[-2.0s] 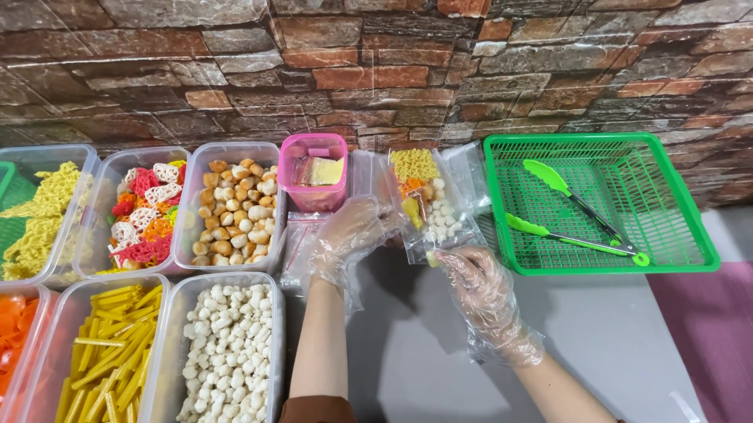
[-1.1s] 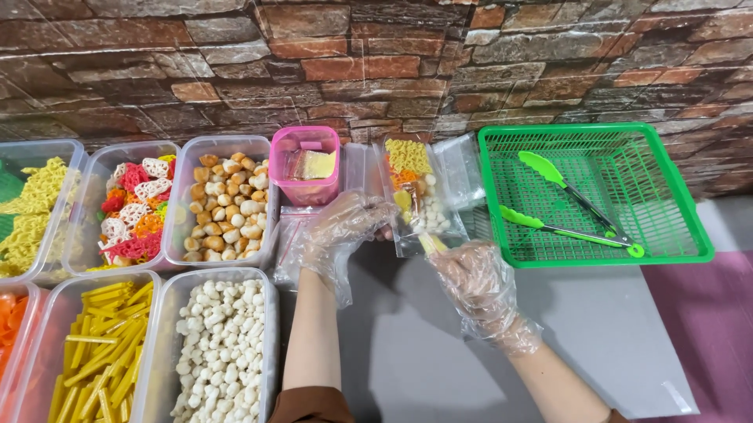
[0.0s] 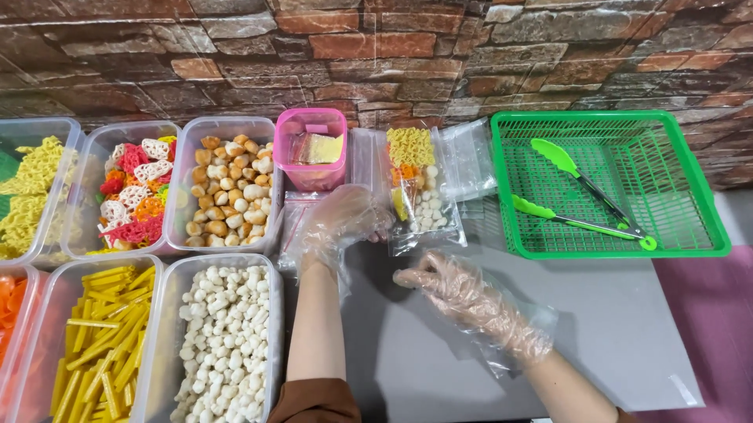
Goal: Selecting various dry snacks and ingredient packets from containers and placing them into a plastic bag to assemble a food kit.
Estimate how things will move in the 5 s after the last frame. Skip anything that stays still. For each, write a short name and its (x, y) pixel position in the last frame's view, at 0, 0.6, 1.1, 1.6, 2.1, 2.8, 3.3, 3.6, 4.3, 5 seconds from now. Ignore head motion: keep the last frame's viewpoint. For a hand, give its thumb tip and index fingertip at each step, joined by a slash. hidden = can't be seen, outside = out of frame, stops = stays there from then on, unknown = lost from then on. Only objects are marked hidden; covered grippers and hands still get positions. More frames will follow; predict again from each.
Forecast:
small yellow seasoning packet: (422, 262) (434, 276) (442, 234) (432, 229) (440, 230) (430, 239) (423, 217) (416, 222) hidden hidden
left hand: (391, 212)/(402, 221) (383, 219)/(398, 223) (383, 228)/(402, 233) (398, 220)/(408, 233) (389, 210)/(402, 226) (394, 214)/(409, 220) (407, 219)/(411, 222) (419, 230)/(414, 232) (423, 223)/(411, 225) (423, 225)/(413, 229)
right hand: (428, 288)/(405, 282) (441, 262)/(427, 252) (459, 235)/(461, 214) (458, 229)/(451, 216) (445, 237)/(461, 236) (418, 244)/(432, 199) (419, 230)/(423, 213) (419, 227)/(425, 218) (425, 237)/(428, 221) (430, 220)/(441, 227)

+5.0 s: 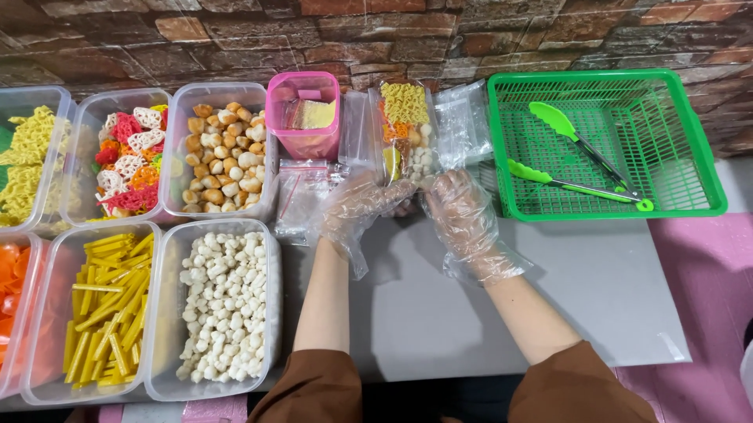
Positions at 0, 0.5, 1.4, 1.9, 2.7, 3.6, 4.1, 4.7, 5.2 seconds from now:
left hand: (416, 186)/(407, 193) (417, 179)/(409, 192) (415, 181)/(408, 186) (413, 179)/(409, 190) (411, 182)/(402, 196) (409, 182)/(401, 193) (404, 179)/(398, 195) (403, 176)/(398, 200) (404, 169)/(396, 199)
right hand: (423, 181)/(434, 187) (421, 193)/(428, 186) (445, 186)/(439, 190) (437, 190)/(428, 190) (444, 185)/(443, 194) (436, 184)/(435, 195) (419, 185)/(427, 186) (412, 210)/(418, 193) (411, 211)/(407, 191)

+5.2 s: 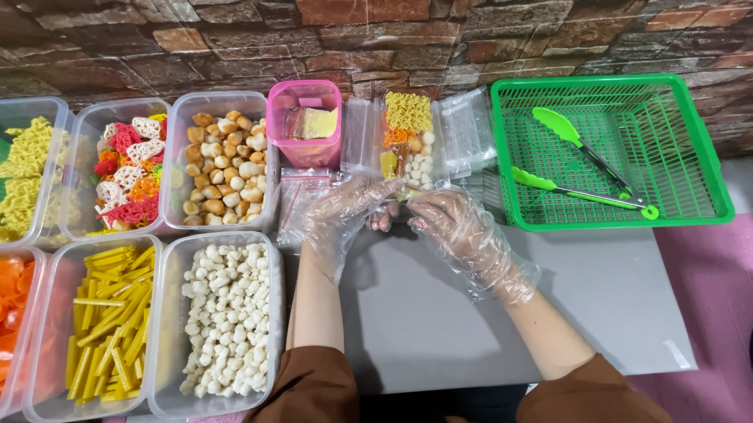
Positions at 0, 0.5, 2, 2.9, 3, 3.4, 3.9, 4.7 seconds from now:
left hand: (407, 180)/(400, 210) (412, 196)/(397, 228) (414, 197)/(398, 226) (414, 202)/(399, 228) (417, 202)/(403, 227) (417, 200)/(420, 205) (410, 200)/(405, 205) (406, 203)/(406, 206)
right hand: (415, 223)/(411, 204) (421, 195)/(426, 180) (416, 194)/(424, 178) (434, 191)/(433, 183) (431, 189)/(433, 184) (445, 194)/(435, 183) (424, 214)/(429, 185) (445, 186)/(453, 195)

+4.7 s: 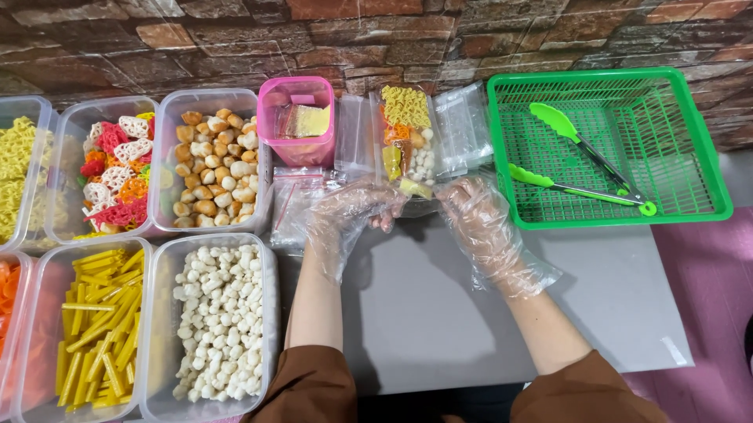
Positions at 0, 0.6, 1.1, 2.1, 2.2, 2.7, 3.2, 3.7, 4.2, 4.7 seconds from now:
left hand: (401, 202)/(401, 205) (411, 197)/(396, 221) (414, 205)/(407, 224) (400, 192)/(396, 195) (404, 193)/(399, 197) (415, 186)/(412, 201) (405, 193)/(404, 201) stops
right hand: (440, 184)/(449, 194) (429, 207)/(429, 188) (439, 188)/(439, 181) (435, 196)/(433, 194) (439, 193)/(439, 195) (446, 192)/(448, 192) (447, 189)/(453, 199) (457, 197)/(453, 207) (444, 196)/(447, 201) (447, 194)/(441, 198)

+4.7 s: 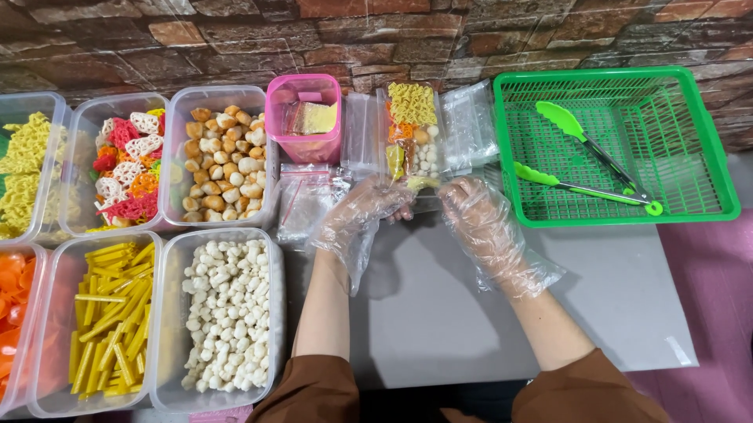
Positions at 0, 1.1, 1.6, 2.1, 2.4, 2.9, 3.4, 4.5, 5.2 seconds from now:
left hand: (414, 190)/(411, 199) (411, 185)/(410, 199) (404, 183)/(411, 198) (415, 188)/(413, 200) (415, 189)/(413, 200) (413, 189)/(416, 199) (418, 193)/(418, 209) (402, 199)/(405, 206) (405, 201)/(407, 214)
right hand: (454, 191)/(448, 195) (435, 194)/(438, 193) (442, 195)/(443, 193) (449, 193)/(443, 186) (435, 192)/(429, 190) (431, 193)/(423, 175) (422, 191)/(419, 183) (420, 199)/(423, 194) (414, 197)/(417, 200)

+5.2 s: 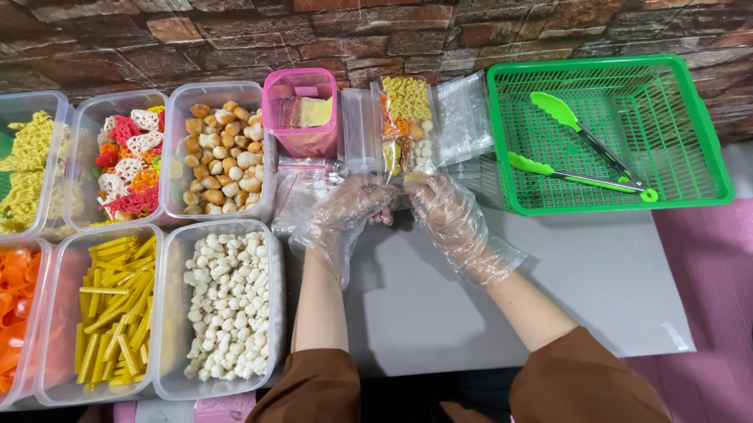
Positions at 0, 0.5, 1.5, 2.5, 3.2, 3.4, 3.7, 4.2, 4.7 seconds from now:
clear plastic bag of mixed dry snacks: (406, 139) (408, 137) (427, 239) (403, 237) (408, 234) stops
left hand: (400, 189)/(402, 202) (393, 189)/(386, 200) (371, 162)/(382, 149) (400, 160)/(397, 167) (406, 162)/(405, 172) (403, 159)/(403, 166) (410, 158)/(412, 168) (411, 157)/(411, 172) (409, 149)/(410, 168)
right hand: (408, 185)/(411, 187) (412, 188)/(413, 186) (480, 216)/(463, 227) (414, 161)/(402, 160) (414, 164)/(409, 162) (414, 160)/(406, 159) (411, 158)/(402, 155) (408, 159)/(404, 158) (405, 152)/(398, 151)

